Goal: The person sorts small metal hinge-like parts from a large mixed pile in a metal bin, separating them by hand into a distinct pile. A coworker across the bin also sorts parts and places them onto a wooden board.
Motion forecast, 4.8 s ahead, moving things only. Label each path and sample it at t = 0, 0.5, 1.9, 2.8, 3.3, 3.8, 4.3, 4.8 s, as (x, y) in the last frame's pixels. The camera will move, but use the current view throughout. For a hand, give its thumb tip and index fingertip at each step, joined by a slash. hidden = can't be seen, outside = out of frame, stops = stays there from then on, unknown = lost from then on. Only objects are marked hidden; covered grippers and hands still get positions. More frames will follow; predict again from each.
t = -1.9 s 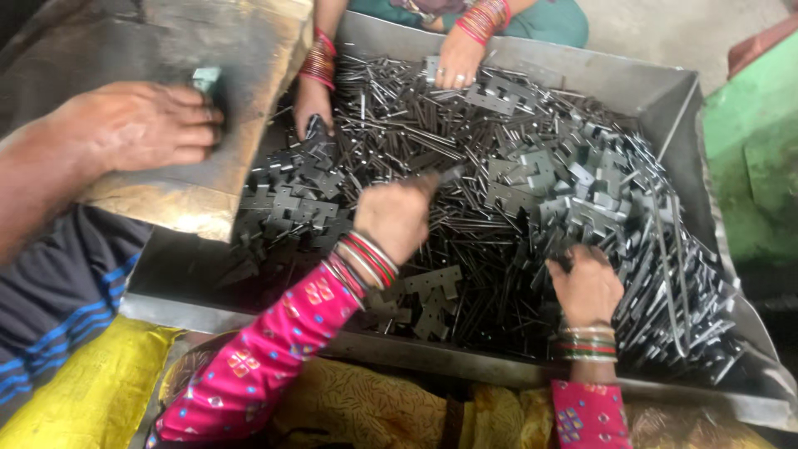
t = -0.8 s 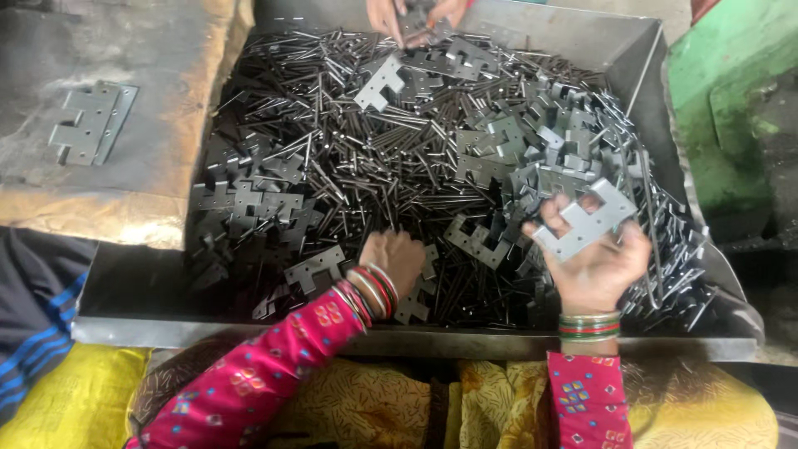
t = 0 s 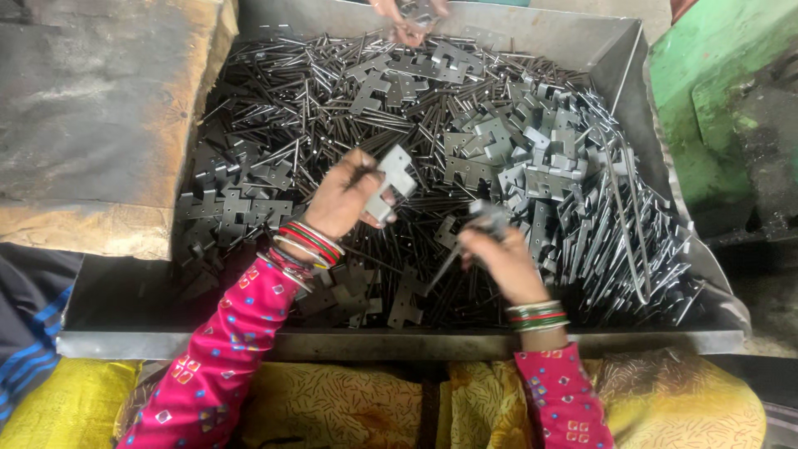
notched metal hinge leaf: (489, 222) (436, 234) (102, 137) hidden hidden hidden hidden hidden
notched metal hinge leaf: (389, 185) (423, 226) (73, 150) hidden hidden hidden hidden hidden
notched metal hinge leaf: hidden hidden (429, 252) (433, 225) (119, 109) (76, 143) stops
notched metal hinge leaf: hidden hidden hidden (416, 229) (101, 104) (48, 143) stops
notched metal hinge leaf: hidden hidden hidden hidden (512, 225) (485, 219) (479, 207) (445, 230)
notched metal hinge leaf: hidden hidden hidden hidden hidden hidden (353, 227) (432, 234)
left hand: (378, 179)/(379, 177) (421, 246)/(422, 214) (407, 294)/(400, 293) (411, 244)/(403, 233) (110, 132)/(105, 145) (329, 248)/(326, 245) (341, 213)/(349, 208) (433, 248)/(429, 215)
right hand: (466, 238)/(466, 237) (457, 230)/(429, 230) (435, 272)/(441, 259) (453, 241)/(430, 237) (500, 246)/(520, 230) (458, 239)/(453, 238) (459, 229)/(455, 227) (457, 231)/(435, 229)

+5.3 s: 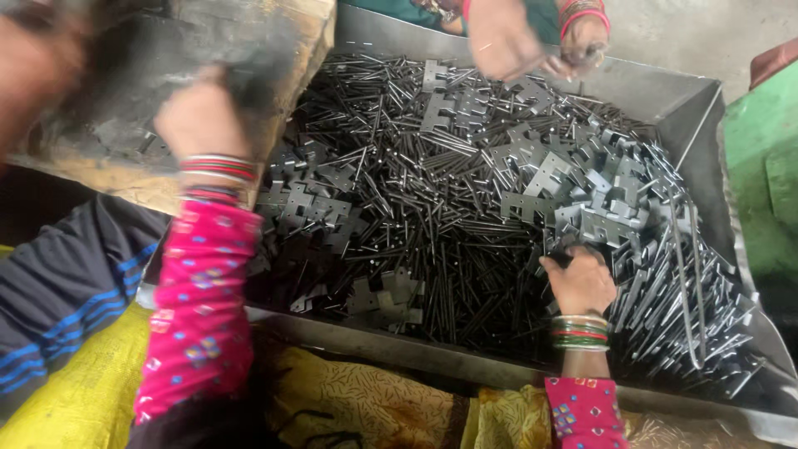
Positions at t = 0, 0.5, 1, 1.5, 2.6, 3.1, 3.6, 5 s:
notched metal hinge leaf: (237, 85) (142, 107) hidden hidden hidden hidden hidden hidden
notched metal hinge leaf: (218, 80) (116, 108) hidden hidden hidden hidden hidden hidden
notched metal hinge leaf: (564, 254) (542, 246) (507, 255) (423, 263) (436, 277) (518, 272) (417, 167) (188, 97)
notched metal hinge leaf: hidden hidden hidden (409, 236) (410, 216) (432, 219) (404, 169) (175, 94)
notched metal hinge leaf: hidden hidden hidden hidden hidden hidden (525, 258) (501, 263)
left hand: (216, 97)/(220, 89) (325, 134)/(329, 132) (394, 289)/(390, 285) (418, 215)/(422, 220) (412, 204)/(411, 199) (434, 210)/(429, 201) (384, 196)/(389, 177) (427, 290)/(430, 280)
right hand: (543, 259)/(571, 249) (527, 250)/(537, 236) (488, 262)/(488, 267) (409, 276)/(431, 275) (434, 296)/(454, 286) (524, 246)/(495, 241) (499, 265)/(523, 253) (493, 273)/(493, 272)

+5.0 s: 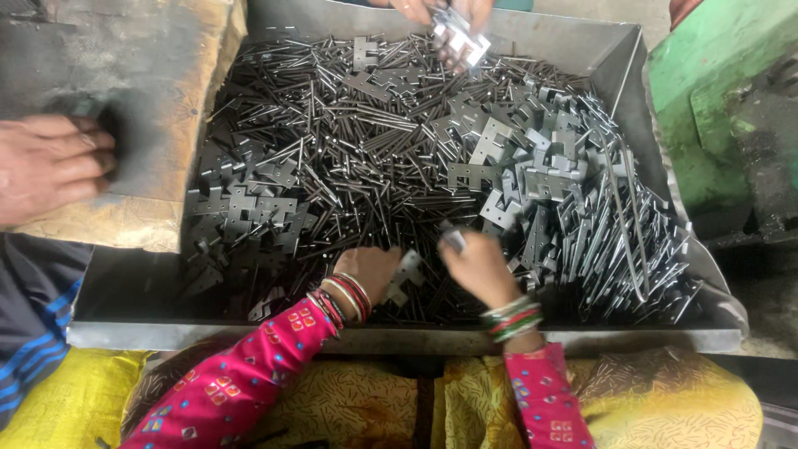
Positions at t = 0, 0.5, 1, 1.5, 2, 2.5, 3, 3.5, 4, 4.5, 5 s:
notched metal hinge leaf: (451, 237) (438, 253) (431, 257) (497, 224) (415, 207) (80, 103) (85, 125) (85, 125) (85, 125) hidden hidden
notched metal hinge leaf: (404, 277) (414, 252) (438, 204) (395, 174) (404, 209) (58, 106) (51, 132) (51, 132) (51, 132) hidden hidden
notched metal hinge leaf: hidden hidden hidden hidden hidden (526, 177) (535, 160) (372, 246) (487, 223) (409, 212) (55, 110)
notched metal hinge leaf: hidden hidden hidden hidden hidden hidden hidden hidden (378, 230) (398, 217) (43, 116)
left hand: (385, 276)/(387, 265) (408, 271)/(407, 267) (399, 207)/(395, 214) (364, 169)/(365, 166) (390, 233)/(387, 206) (117, 116)/(84, 98) (345, 268)/(344, 269) (355, 270)/(352, 263) (374, 228)/(364, 211) (398, 241)/(393, 218) (67, 128)/(48, 114)
right hand: (447, 248)/(447, 247) (447, 268)/(450, 260) (444, 274)/(445, 270) (466, 236)/(465, 233) (451, 225)/(448, 222) (510, 192)/(529, 192) (548, 203)/(544, 187) (371, 254)/(376, 245) (483, 201)/(479, 201) (414, 215)/(407, 208) (465, 181)/(471, 161)

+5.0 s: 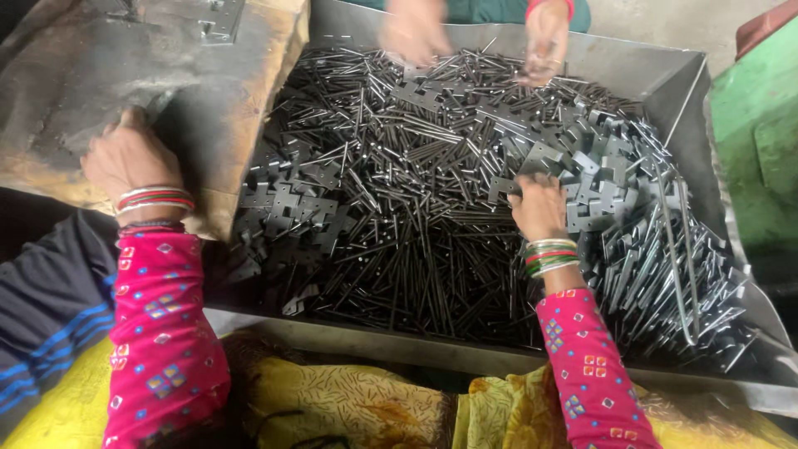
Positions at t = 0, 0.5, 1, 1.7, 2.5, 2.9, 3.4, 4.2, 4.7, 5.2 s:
notched metal hinge leaf: (156, 107) (152, 127) (152, 127) (152, 127) hidden hidden hidden hidden hidden hidden
notched metal hinge leaf: (135, 110) (119, 138) (119, 138) hidden hidden hidden hidden hidden hidden hidden
notched metal hinge leaf: (539, 165) (542, 185) (401, 236) (486, 229) (152, 112) (149, 135) hidden hidden hidden hidden
notched metal hinge leaf: hidden hidden (362, 216) (412, 188) (137, 111) (126, 136) hidden hidden hidden hidden
notched metal hinge leaf: hidden hidden hidden hidden (535, 226) (574, 209) (545, 199) (552, 193) (463, 227) (147, 95)
notched metal hinge leaf: hidden hidden hidden hidden hidden hidden hidden (386, 169) (455, 233) (132, 97)
left hand: (154, 122)/(140, 108) (349, 232)/(335, 223) (353, 197)/(353, 187) (405, 206)/(404, 176) (138, 134)/(126, 112) (357, 193)/(381, 177) (376, 190)/(376, 184) (387, 168)/(389, 161) (454, 242)/(454, 220) (145, 131)/(131, 113)
right hand: (510, 199)/(517, 179) (536, 186)/(536, 184) (416, 244)/(407, 229) (484, 211)/(473, 210) (518, 247)/(527, 232) (574, 201)/(584, 203) (562, 212)/(563, 192) (528, 205)/(527, 202) (480, 211)/(450, 219) (514, 289)/(530, 277)

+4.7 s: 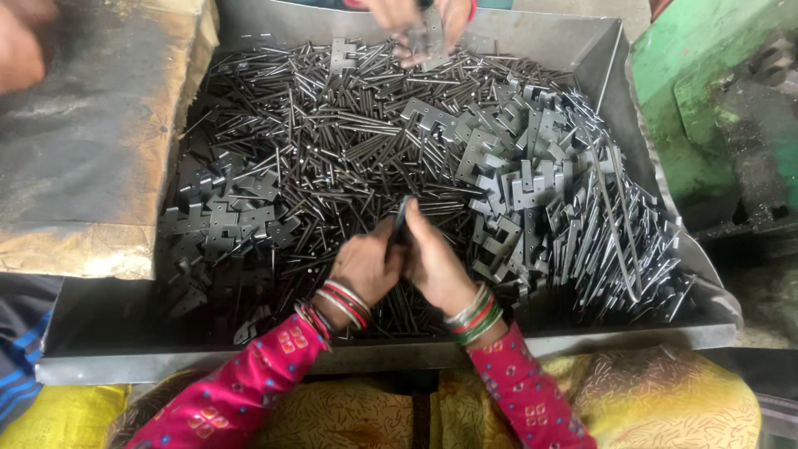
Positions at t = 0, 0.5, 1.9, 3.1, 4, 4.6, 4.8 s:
notched metal hinge leaf: (404, 221) (31, 118) hidden hidden hidden hidden hidden
notched metal hinge leaf: (397, 227) (12, 122) hidden hidden hidden hidden hidden
notched metal hinge leaf: hidden (475, 253) (491, 179) (35, 166) hidden hidden hidden
notched metal hinge leaf: hidden hidden (297, 126) (9, 175) hidden hidden hidden
notched metal hinge leaf: hidden hidden hidden (458, 205) (414, 215) (410, 223) (396, 212)
notched metal hinge leaf: hidden hidden hidden hidden (301, 180) (394, 205) (388, 215)
left hand: (397, 237)/(394, 215) (36, 158)/(13, 140) (276, 162)/(285, 125) (128, 133)/(104, 113) (285, 163)/(295, 187) (394, 224)/(388, 199) (381, 233)/(384, 205)
right hand: (417, 203)/(390, 214) (467, 274)/(481, 260) (465, 181)/(468, 179) (448, 211)/(452, 199) (422, 226)/(423, 216) (424, 203)/(410, 209) (425, 214)/(429, 220)

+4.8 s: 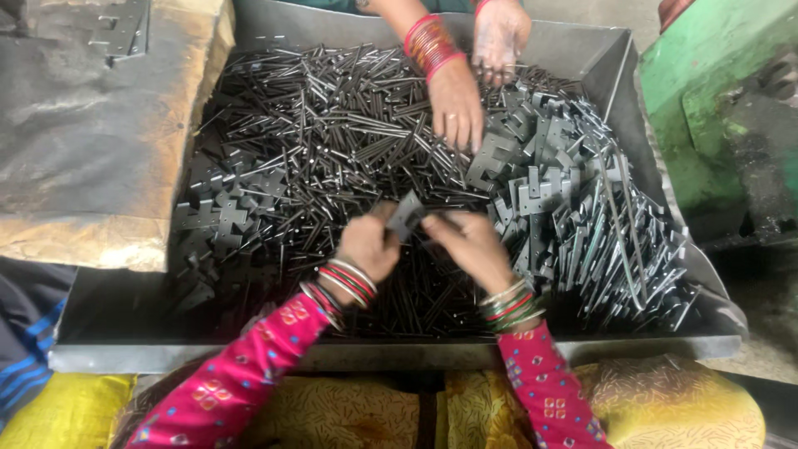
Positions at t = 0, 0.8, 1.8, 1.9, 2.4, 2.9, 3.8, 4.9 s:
notched metal hinge leaf: (409, 216) (45, 180) (25, 128) hidden hidden hidden hidden hidden
notched metal hinge leaf: (400, 218) (11, 184) hidden hidden hidden hidden hidden hidden
notched metal hinge leaf: hidden (429, 226) (417, 206) (417, 203) (492, 210) (382, 187) (58, 159) hidden
notched metal hinge leaf: hidden hidden (296, 192) (346, 210) (299, 165) (374, 192) (27, 162) hidden
notched metal hinge leaf: hidden hidden hidden (342, 232) (406, 243) (406, 243) (411, 250) (378, 177)
notched metal hinge leaf: hidden hidden hidden hidden hidden hidden (514, 175) (494, 212)
left hand: (394, 235)/(397, 208) (152, 141)/(113, 119) (304, 204)/(291, 192) (334, 211)/(320, 201) (305, 146)/(297, 138) (363, 211)/(366, 190) (392, 248)/(403, 228) (375, 177)/(380, 168)
right hand: (437, 218)/(441, 223) (442, 222)/(438, 212) (424, 224)/(431, 202) (423, 223)/(431, 203) (493, 179)/(483, 176) (435, 220)/(440, 222) (539, 174)/(534, 170) (484, 196)/(473, 199)

